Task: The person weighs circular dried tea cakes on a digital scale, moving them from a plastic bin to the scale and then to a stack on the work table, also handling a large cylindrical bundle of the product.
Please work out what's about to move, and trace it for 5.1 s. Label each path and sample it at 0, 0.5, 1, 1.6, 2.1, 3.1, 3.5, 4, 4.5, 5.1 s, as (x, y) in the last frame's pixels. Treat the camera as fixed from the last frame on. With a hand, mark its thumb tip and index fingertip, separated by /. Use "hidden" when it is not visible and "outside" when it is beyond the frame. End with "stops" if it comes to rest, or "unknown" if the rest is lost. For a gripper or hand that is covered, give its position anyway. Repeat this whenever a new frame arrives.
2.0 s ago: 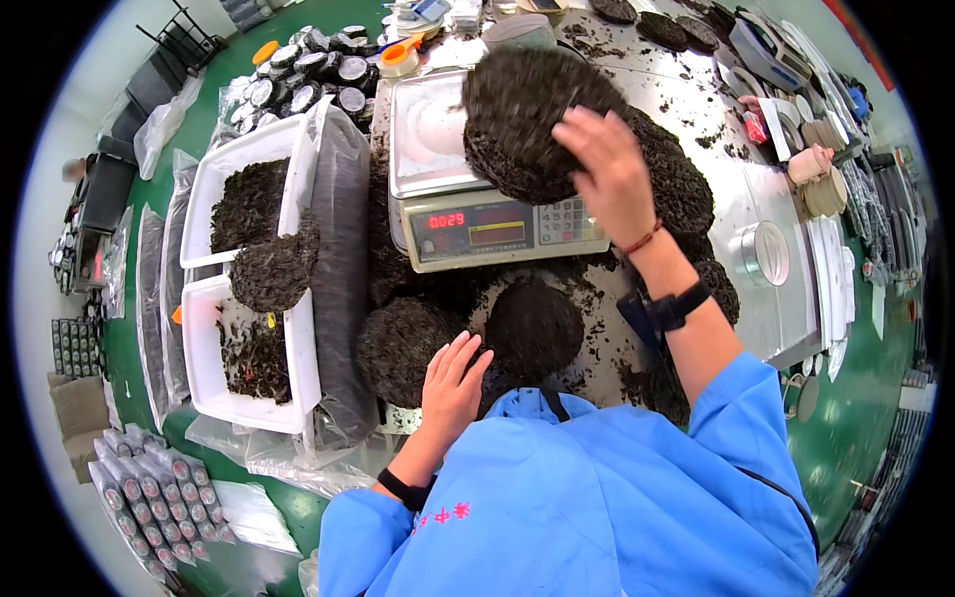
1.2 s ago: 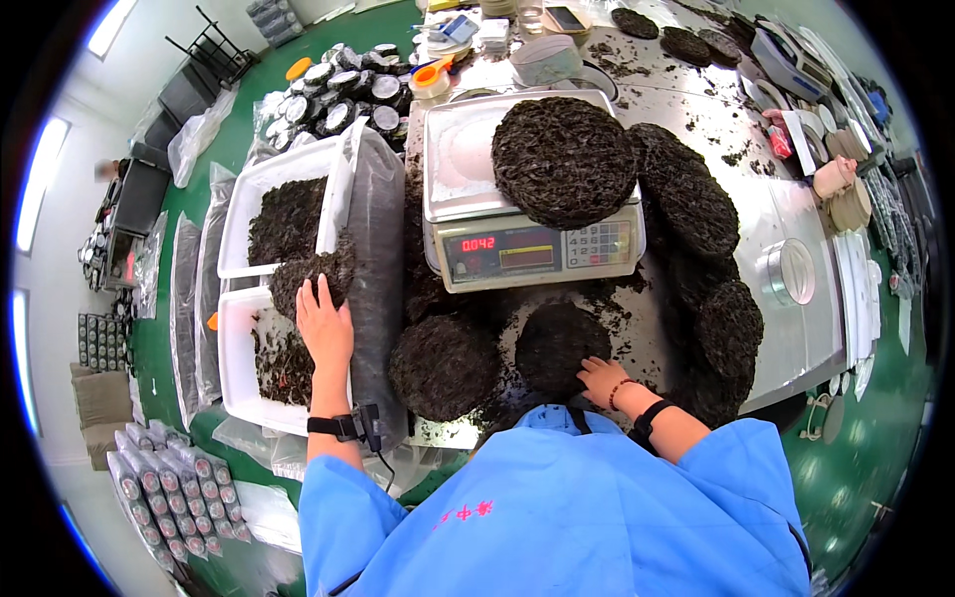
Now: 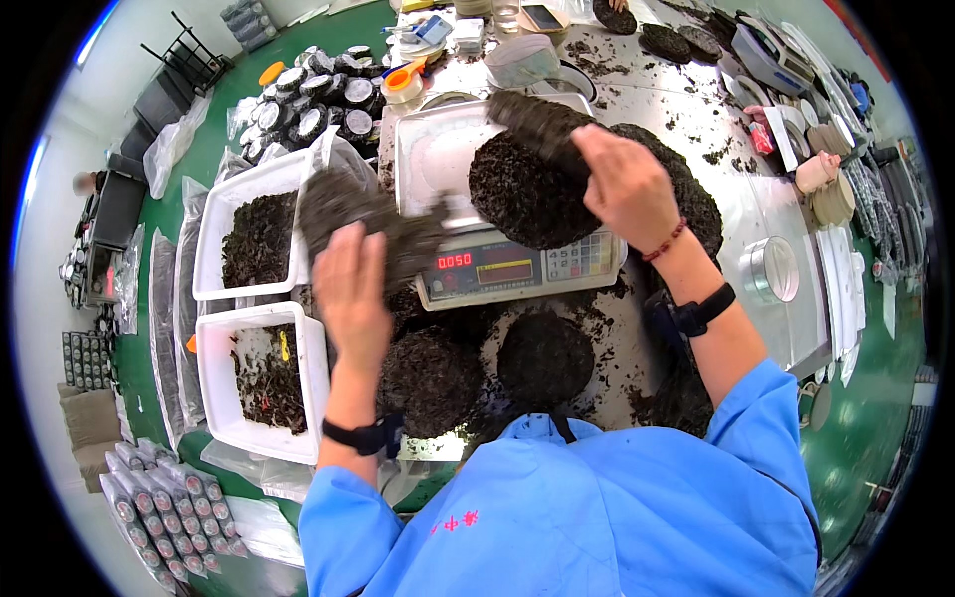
round dark tea cake: (540, 127) (551, 95) (576, 101) (590, 135) (686, 160) (524, 147) (522, 152) (526, 164) stops
torn piece of tea cake: (366, 224) (520, 167) (263, 299) (274, 304) (274, 304) (274, 304) (274, 304) (269, 303) (471, 385) (348, 328)
thin round tea cake: (430, 381) (430, 381) (430, 381) (423, 380) (333, 348) hidden hidden hidden hidden hidden
left hand: (366, 275)/(376, 234) (526, 232)/(550, 191) (287, 331)/(273, 300) (451, 425)/(439, 385) (284, 396)/(275, 369) (525, 269)/(541, 245) (502, 343)/(514, 328) (294, 323)/(263, 300) (477, 388)/(481, 378) (350, 323)/(359, 310)
right hand: (591, 173)/(579, 131) (612, 161)/(600, 121) (632, 179)/(627, 134) (634, 201)/(633, 157) (728, 225)/(742, 197) (561, 202)/(544, 174) (557, 201)/(540, 182) (581, 378)/(562, 360) (514, 405)/(512, 369) (504, 374)/(483, 363)

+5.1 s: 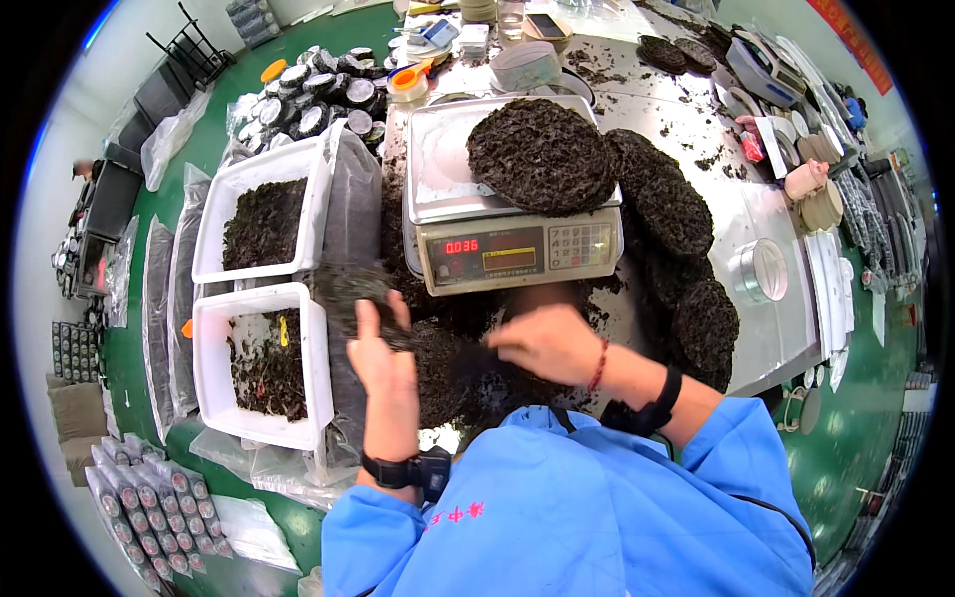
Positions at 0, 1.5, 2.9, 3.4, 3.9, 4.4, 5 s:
round dark tea cake: (542, 154) (729, 253) hidden hidden hidden hidden hidden
round dark tea cake: (543, 350) (543, 350) (584, 171) (527, 157) (527, 157) (527, 157) hidden
round dark tea cake: hidden hidden (539, 350) (535, 354) (541, 350) (557, 303) (524, 158)
left hand: (358, 301)/(367, 289) (547, 302)/(551, 281) (486, 393)/(485, 370) (518, 388)/(482, 366) (524, 376)/(508, 359) (482, 391)/(470, 360) (513, 367)/(486, 346)
right hand: (510, 353)/(490, 342) (749, 272)/(752, 266) (641, 238)/(636, 209) (592, 351)/(592, 332) (581, 364)/(586, 351) (621, 296)/(608, 269) (605, 320)/(604, 313)

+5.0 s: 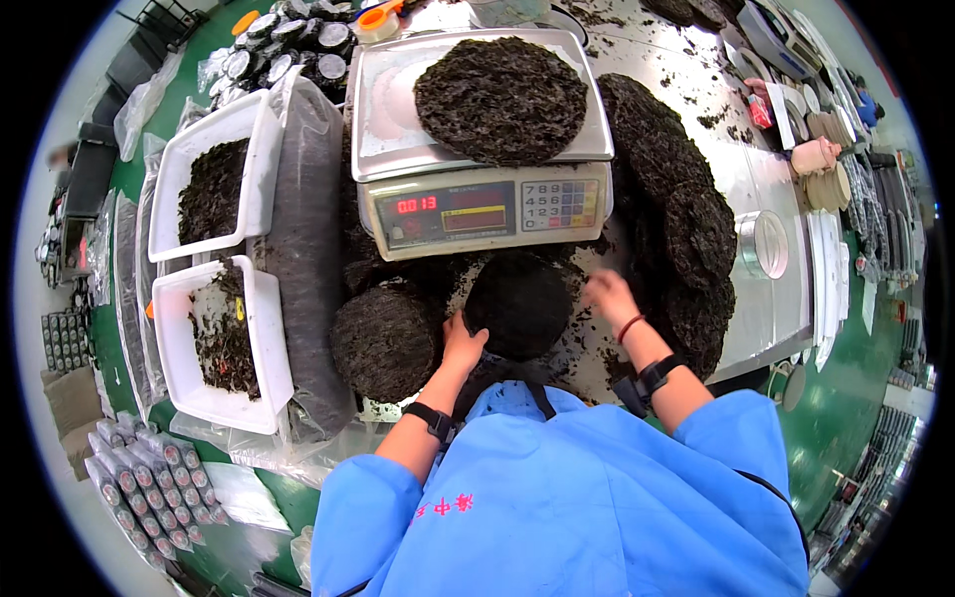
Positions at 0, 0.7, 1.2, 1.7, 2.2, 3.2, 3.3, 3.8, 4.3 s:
round dark tea cake: (518, 304) (519, 335) (549, 134) (504, 97) (504, 97) (621, 101) (663, 89) (630, 95) (635, 86)
left hand: (485, 330)/(457, 306) (481, 372)/(483, 368) (457, 380)/(464, 365) (478, 370)/(476, 342) (487, 330)/(458, 312) (480, 334)/(472, 316) (479, 338)/(472, 321) (477, 351)/(475, 332) (479, 363)/(496, 341)
right hand: (587, 284)/(587, 275) (587, 288)/(552, 306) (647, 179)/(632, 140) (551, 241)/(545, 216) (549, 329)/(559, 310) (641, 156)/(630, 123) (673, 138)/(672, 97) (631, 132)/(627, 106) (600, 305)/(574, 320)

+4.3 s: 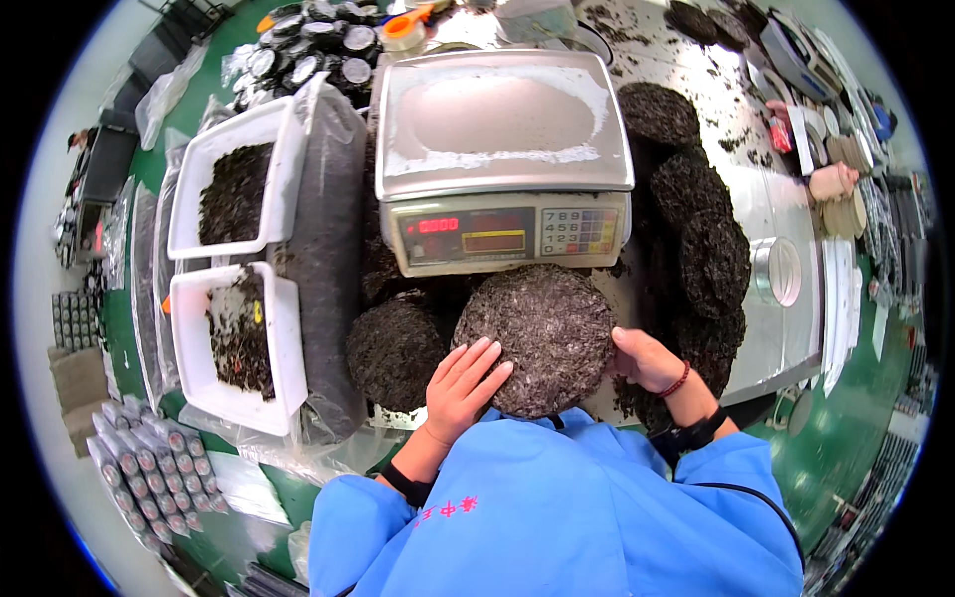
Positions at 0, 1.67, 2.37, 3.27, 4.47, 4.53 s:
round dark tea cake: (534, 339) (501, 111) stops
large clear plastic bag: (269, 451) (251, 444) (275, 410) (269, 418) (277, 459) (277, 459)
cylindrical bundle of tea cakes: hidden (304, 439) (270, 404) (270, 439) (446, 459) (443, 453)
left hand: (491, 382)/(509, 363) (329, 476)/(329, 461) (238, 385)/(224, 373) (223, 411)/(231, 405) (339, 445)/(362, 431) (335, 438)/(359, 426)
right hand: (611, 333)/(585, 344) (325, 456)/(301, 421) (333, 430)/(351, 413) (320, 420)/(326, 420) (570, 478)/(557, 460) (568, 463)/(556, 448)

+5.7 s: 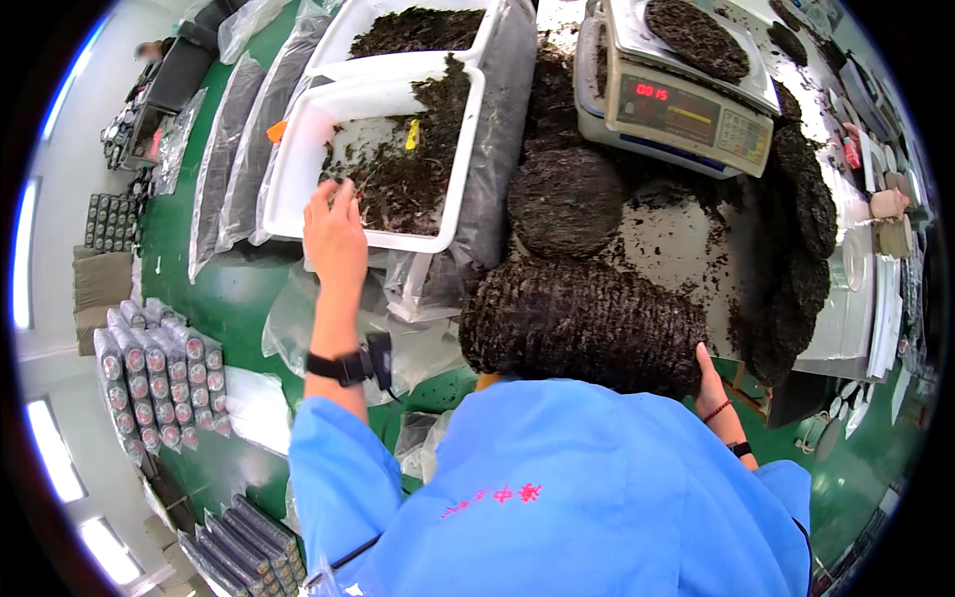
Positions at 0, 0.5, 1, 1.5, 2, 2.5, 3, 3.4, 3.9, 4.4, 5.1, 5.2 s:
cylindrical bundle of tea cakes: (582, 328) (577, 332) (626, 316) (617, 335) (644, 227) (685, 192) (729, 192) (727, 212) stops
round dark tea cake: hidden hidden hidden hidden hidden hidden (811, 130) (833, 67) (736, 17) (744, 17) stops
round dark tea cake: hidden hidden hidden hidden hidden hidden hidden hidden (749, 166) (764, 178) (775, 65) (767, 44)
left hand: (356, 204)/(352, 189) (457, 288)/(473, 295) (497, 313)/(520, 311) (512, 321)/(531, 320) (755, 337)/(741, 234) (736, 231)/(744, 184) (712, 167)/(693, 99) (705, 128)/(684, 90) (709, 193)/(666, 127) (724, 214)/(688, 133) (726, 108)/(749, 94) (699, 100)/(718, 69)
right hand: (698, 344)/(676, 343) (702, 331)/(674, 342) (755, 330)/(733, 318) (745, 321)/(725, 319) (732, 280)/(699, 268) (727, 253)/(713, 243) (800, 196)/(819, 178) (857, 103)/(845, 85) (731, 73)/(728, 55) (797, 195)/(800, 155) (837, 83)/(803, 55) (813, 58)/(798, 21)

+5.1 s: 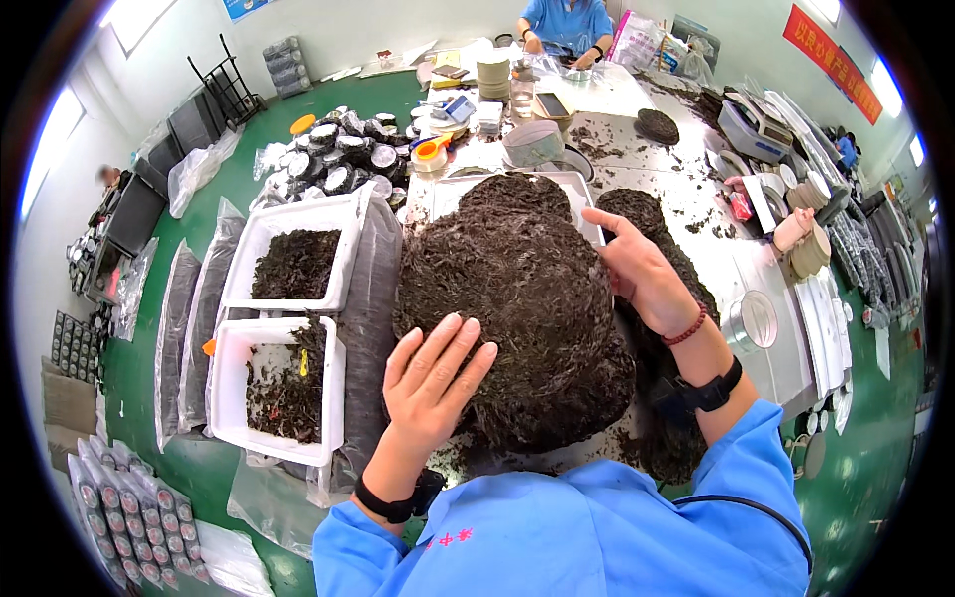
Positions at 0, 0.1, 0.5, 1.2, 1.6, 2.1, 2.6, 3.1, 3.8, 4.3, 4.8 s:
round dark tea cake: (504, 298) (506, 267) (517, 155) (511, 204) (503, 205) (513, 141) (510, 216) (511, 216) (658, 233) stops
round dark tea cake: hidden hidden (559, 372) (559, 372) (559, 372) (559, 372) (559, 372) (559, 372) (559, 372) (553, 374) (550, 345)
left hand: (458, 366)/(480, 342) (453, 349)/(459, 320) (493, 382)/(468, 334) (519, 395)/(495, 344) (518, 391)/(493, 342) (447, 262)/(439, 244) (443, 216)/(435, 214) (479, 235)/(455, 205) (511, 400)/(481, 333) (511, 382)/(491, 338) (488, 341)/(476, 305)
right hand: (612, 246)/(580, 223) (584, 229)/(574, 181) (576, 160)/(576, 142) (595, 209)/(586, 180) (552, 220)/(523, 199) (560, 129)/(558, 115) (547, 185)/(563, 167) (547, 207)/(545, 206) (667, 255)/(679, 261) (610, 384)/(596, 334) (647, 389)/(647, 342)

